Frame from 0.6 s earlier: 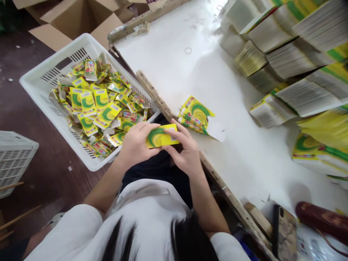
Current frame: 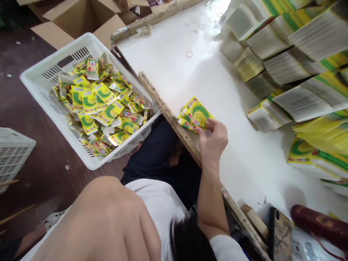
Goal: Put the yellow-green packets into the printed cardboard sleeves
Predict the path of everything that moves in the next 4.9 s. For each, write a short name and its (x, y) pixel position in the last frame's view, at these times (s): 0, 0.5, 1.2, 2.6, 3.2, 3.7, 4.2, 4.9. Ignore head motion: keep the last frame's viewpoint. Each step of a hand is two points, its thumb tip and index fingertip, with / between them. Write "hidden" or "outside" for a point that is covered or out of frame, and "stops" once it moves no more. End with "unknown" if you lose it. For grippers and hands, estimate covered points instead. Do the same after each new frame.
yellow-green cardboard sleeve: (199, 114) (199, 114) (157, 133) (162, 137) (127, 109) hidden hidden hidden
yellow-green cardboard sleeve: hidden hidden (199, 113) (199, 113) (199, 113) (196, 117) (154, 130) (170, 131)
right hand: (198, 125)/(205, 121) (189, 131)/(210, 119) (160, 145)/(161, 137) (165, 145)/(164, 127) (182, 132)/(200, 115) (192, 133)/(207, 126) (157, 149)/(164, 138) (182, 140)/(179, 136)

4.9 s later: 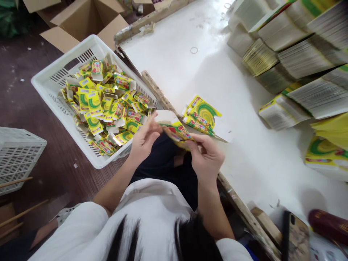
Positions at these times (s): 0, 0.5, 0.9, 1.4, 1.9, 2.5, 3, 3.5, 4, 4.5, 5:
yellow-green cardboard sleeve: (175, 131) (173, 141) (172, 141) (167, 140) (136, 111) (140, 111) stops
yellow-green cardboard sleeve: (205, 112) (205, 112) (205, 112) (205, 112) (205, 112) (173, 131) (165, 130) (168, 135) (175, 153) (172, 147) (166, 145)
left hand: (159, 134)/(157, 120) (174, 151)/(173, 132) (173, 149)/(174, 130) (166, 147)/(165, 131) (141, 128)/(128, 108) (177, 148)/(177, 131) (170, 143)/(168, 128) (177, 158)/(157, 110) (181, 160)/(179, 141) (175, 149)/(174, 131) (166, 151)/(169, 134)
right hand: (188, 139)/(185, 136) (180, 141)/(192, 118) (166, 149)/(173, 123) (175, 148)/(169, 134) (191, 132)/(206, 114) (182, 140)/(191, 137) (166, 147)/(175, 137) (184, 142)/(172, 140) (175, 150)/(169, 130) (170, 151)/(169, 132) (171, 152)/(163, 145)

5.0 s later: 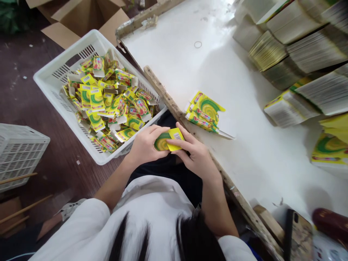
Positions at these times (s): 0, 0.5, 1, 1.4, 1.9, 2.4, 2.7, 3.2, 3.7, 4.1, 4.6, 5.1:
yellow-green cardboard sleeve: (169, 141) (123, 116) (134, 122) stops
yellow-green cardboard sleeve: (208, 109) (208, 109) (207, 110) (159, 127) (166, 126) (169, 133) (173, 135) (177, 143) (172, 135) (176, 132) (174, 133) (175, 135)
left hand: (167, 148)/(170, 131) (135, 127)/(120, 106) (169, 144)/(168, 129) (162, 129)/(170, 121) (172, 134)/(167, 123) unknown
right hand: (173, 149)/(164, 142) (201, 123)/(220, 105) (209, 122)/(218, 116) (169, 142)/(179, 131) (164, 143)/(172, 134) (182, 138)/(172, 137) (181, 141)/(205, 117) (179, 139)/(173, 120) (167, 144)/(175, 119) (182, 137)/(188, 117) (180, 140)/(175, 130) (178, 141)/(174, 134)

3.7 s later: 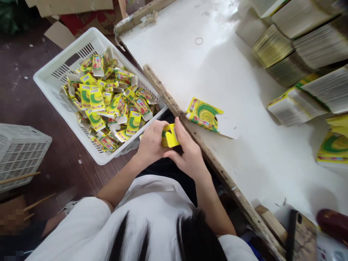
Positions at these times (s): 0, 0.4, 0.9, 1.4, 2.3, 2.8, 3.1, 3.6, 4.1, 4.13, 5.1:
yellow-green cardboard sleeve: (170, 136) (175, 133) (173, 134) (174, 136) (175, 136) (175, 139) (175, 139) (175, 137) (158, 118) (159, 118) (119, 104)
yellow-green cardboard sleeve: (206, 115) (206, 115) (206, 115) (206, 115) (206, 115) (206, 115) (206, 115) (206, 115) (204, 114) (204, 114) (218, 111)
left hand: (170, 141)/(169, 129) (170, 141)/(170, 124) (168, 143)/(172, 125) (170, 146)/(173, 127) (172, 146)/(175, 126) (170, 148)/(176, 129) (169, 147)/(176, 128) (169, 145)/(174, 127) (155, 129)/(147, 112) (154, 128)/(147, 112) (141, 112)/(124, 99)
right hand: (167, 145)/(174, 119) (181, 137)/(187, 117) (179, 140)/(175, 130) (177, 141)/(173, 134) (174, 145)/(176, 125) (179, 148)/(175, 141) (176, 147)/(174, 140) (178, 142)/(190, 117) (209, 124)/(213, 116) (209, 125)/(213, 116) (213, 126)/(225, 120)

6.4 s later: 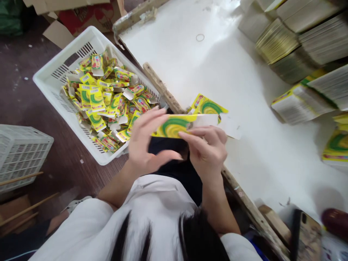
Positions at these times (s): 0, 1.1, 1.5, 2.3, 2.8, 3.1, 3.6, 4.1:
yellow-green cardboard sleeve: (177, 125) (179, 142) (180, 134) (168, 128) (133, 120) stops
yellow-green cardboard sleeve: (210, 107) (210, 107) (210, 107) (210, 107) (211, 111) (187, 126) (164, 129) (167, 129)
right hand: (191, 137)/(180, 135) (171, 151)/(178, 119) (186, 137)/(184, 122) (188, 134)/(201, 113) (215, 128)/(222, 119) (196, 136)/(197, 137) (164, 149)/(171, 145) (169, 144)/(181, 137)

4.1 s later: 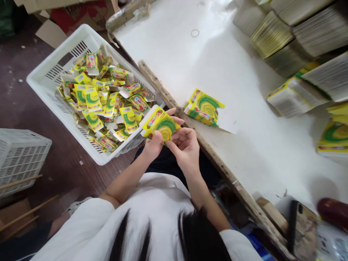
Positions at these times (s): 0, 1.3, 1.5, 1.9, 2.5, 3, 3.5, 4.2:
yellow-green cardboard sleeve: (162, 125) (171, 138) (172, 132) (182, 143) (172, 135) (168, 137) (141, 99) (151, 109)
left hand: (158, 128)/(176, 122) (183, 152)/(173, 115) (180, 148)/(176, 123) (182, 152)/(187, 131) (170, 144)/(169, 122) (166, 143)/(167, 126) (150, 113)/(144, 101) (164, 127)/(165, 120)
right hand: (165, 141)/(177, 134) (185, 142)/(170, 139) (186, 142)/(193, 124) (196, 138)/(177, 119) (176, 139)/(168, 125) (173, 145)/(165, 137) (207, 120)/(214, 106) (207, 123)/(211, 113)

